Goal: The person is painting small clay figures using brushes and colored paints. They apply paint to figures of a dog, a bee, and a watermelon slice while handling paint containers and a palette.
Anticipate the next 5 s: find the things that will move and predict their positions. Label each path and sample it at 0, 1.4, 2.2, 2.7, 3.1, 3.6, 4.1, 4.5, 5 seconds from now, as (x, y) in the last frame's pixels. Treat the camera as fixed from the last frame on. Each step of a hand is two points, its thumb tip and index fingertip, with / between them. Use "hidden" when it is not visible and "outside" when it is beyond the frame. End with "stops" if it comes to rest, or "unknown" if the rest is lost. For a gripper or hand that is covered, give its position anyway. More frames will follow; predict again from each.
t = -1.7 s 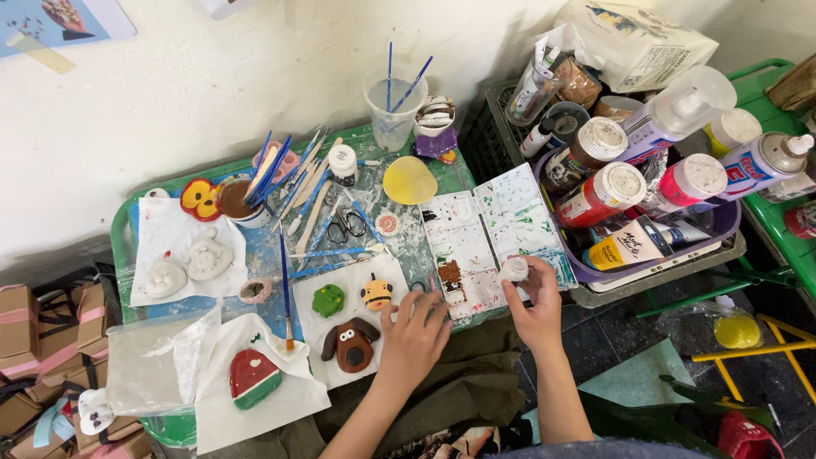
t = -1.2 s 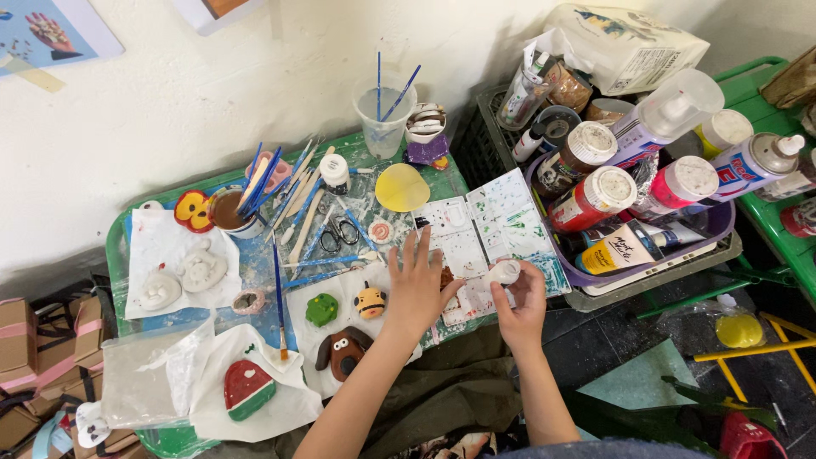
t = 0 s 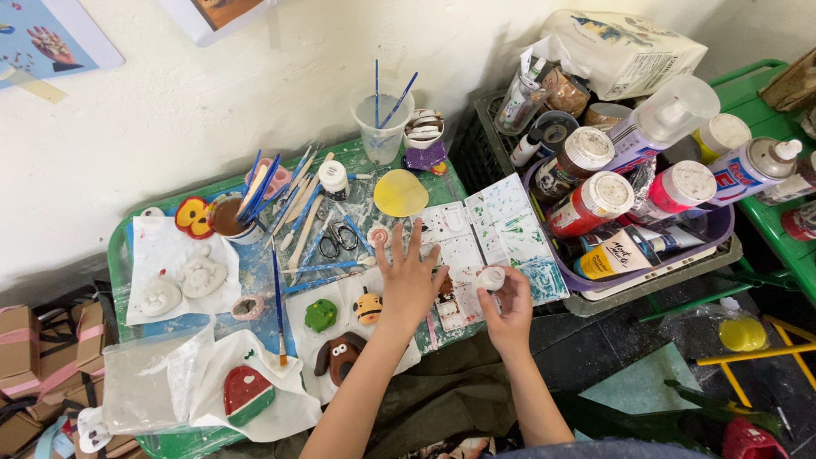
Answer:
small translucent squeeze bottle: (492, 280) (505, 306) (516, 304) (512, 303) (506, 306) (505, 305) (487, 281) (554, 276) (506, 267)
left hand: (446, 268)/(435, 252) (452, 340)/(452, 330) (460, 334)/(457, 327) (443, 354)/(437, 347) (435, 342)/(443, 329) (438, 347)/(440, 342) (428, 338)/(430, 323) (461, 331)/(461, 318) (441, 310)/(433, 297)
right hand: (480, 291)/(498, 270) (494, 316)/(512, 295) (502, 312)/(524, 293) (500, 311)/(520, 291) (494, 312)/(514, 293) (493, 312)/(511, 292) (478, 291)/(492, 268) (542, 287)/(563, 266) (499, 279)/(510, 254)

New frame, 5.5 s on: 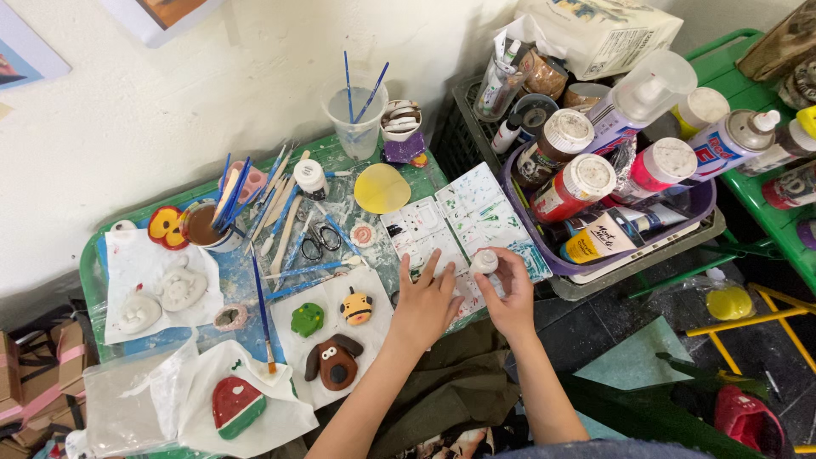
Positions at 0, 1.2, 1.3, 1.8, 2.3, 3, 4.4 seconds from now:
small translucent squeeze bottle: (486, 264) (504, 269) (506, 269) (509, 268) (507, 269) (506, 268) (485, 276)
left hand: (458, 299)/(449, 269) (473, 296)/(457, 258) (475, 299)/(462, 264) (479, 293)/(457, 255) (477, 304)/(465, 274) (461, 287)/(465, 267) (422, 335)/(416, 321)
right hand: (477, 275)/(490, 251) (494, 281)/(510, 256) (495, 282)/(512, 257) (500, 280)/(517, 257) (496, 281)/(513, 256) (497, 281)/(513, 256) (475, 286)/(482, 256)

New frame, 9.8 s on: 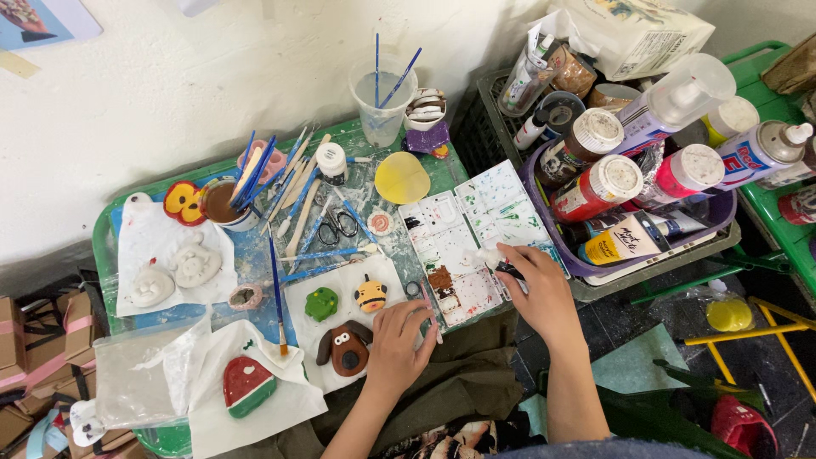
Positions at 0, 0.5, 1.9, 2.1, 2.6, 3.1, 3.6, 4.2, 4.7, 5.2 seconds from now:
small translucent squeeze bottle: (500, 263) (501, 264) (504, 267) (504, 267) (503, 266) (503, 265) (502, 266) (501, 265) (506, 265) (448, 320)
small black bottle cap: (413, 288) (413, 288) (413, 288) (413, 288) (413, 288) (413, 288) (413, 288) (413, 288) (398, 307) (382, 328)
left hand: (434, 328)/(429, 314) (434, 328)/(428, 314) (430, 328)/(427, 318) (430, 329)/(426, 317) (430, 327)/(426, 315) (430, 328)/(426, 316) (430, 327)/(426, 315) (428, 328)/(424, 310) (409, 306)/(415, 274) (392, 339)/(376, 315)
right hand: (498, 273)/(501, 246) (499, 275)/(502, 247) (502, 279)/(504, 249) (502, 279)/(505, 249) (502, 278)/(503, 248) (500, 278)/(502, 248) (500, 279)/(501, 249) (498, 276)/(502, 247) (506, 276)/(509, 249) (458, 320)/(438, 296)

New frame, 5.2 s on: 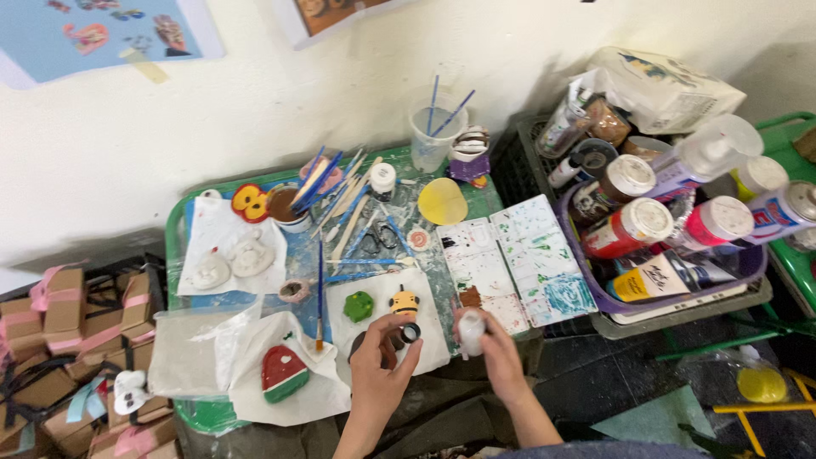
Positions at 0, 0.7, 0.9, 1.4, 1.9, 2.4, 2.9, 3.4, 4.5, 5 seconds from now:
small translucent squeeze bottle: (471, 333) (405, 361) (402, 360) (399, 356) (400, 359) (403, 361) (403, 359) (399, 364) (391, 369) (410, 355)
small black bottle cap: (409, 333) (375, 360) (372, 359) (370, 356) (369, 361) (368, 359) (367, 358) (358, 366) hidden (402, 359)
left hand: (418, 344)/(405, 320) (391, 364)/(378, 349) (388, 364)/(374, 349) (383, 356)/(368, 350) (384, 358)/(369, 354) (382, 372)/(381, 342) (376, 361)/(364, 343) (369, 371)/(363, 350) (366, 369)/(356, 353) (398, 380)/(382, 350)
right hand: (480, 333)/(462, 310) (402, 375)/(391, 341) (400, 375)/(390, 339) (395, 371)/(390, 338) (391, 372)/(393, 347) (396, 373)/(397, 340) (392, 374)/(394, 343) (402, 363)/(396, 341) (395, 371)/(392, 355) (400, 369)/(397, 339)

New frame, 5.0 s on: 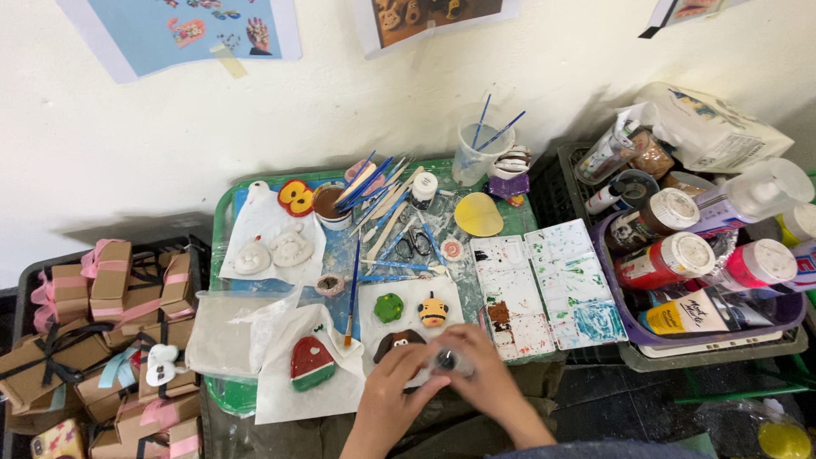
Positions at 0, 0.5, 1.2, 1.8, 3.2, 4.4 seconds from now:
small translucent squeeze bottle: (453, 358) (529, 216) (522, 213) stops
small black bottle cap: (445, 361) (538, 207) (532, 204) stops
blue flat-tipped paintbrush: (353, 289) (353, 289) (380, 288) (515, 309) (585, 312) (583, 321)
left hand: (443, 380)/(430, 349) (356, 337)/(347, 324) (360, 322)/(354, 320) (392, 348)/(382, 323) (386, 329)/(381, 308) (387, 328)/(381, 307)
right hand: (438, 372)/(439, 342) (519, 218)/(533, 204) (487, 269)/(497, 255) (508, 308)/(503, 310) (585, 308)/(582, 309) (572, 313)/(571, 310)

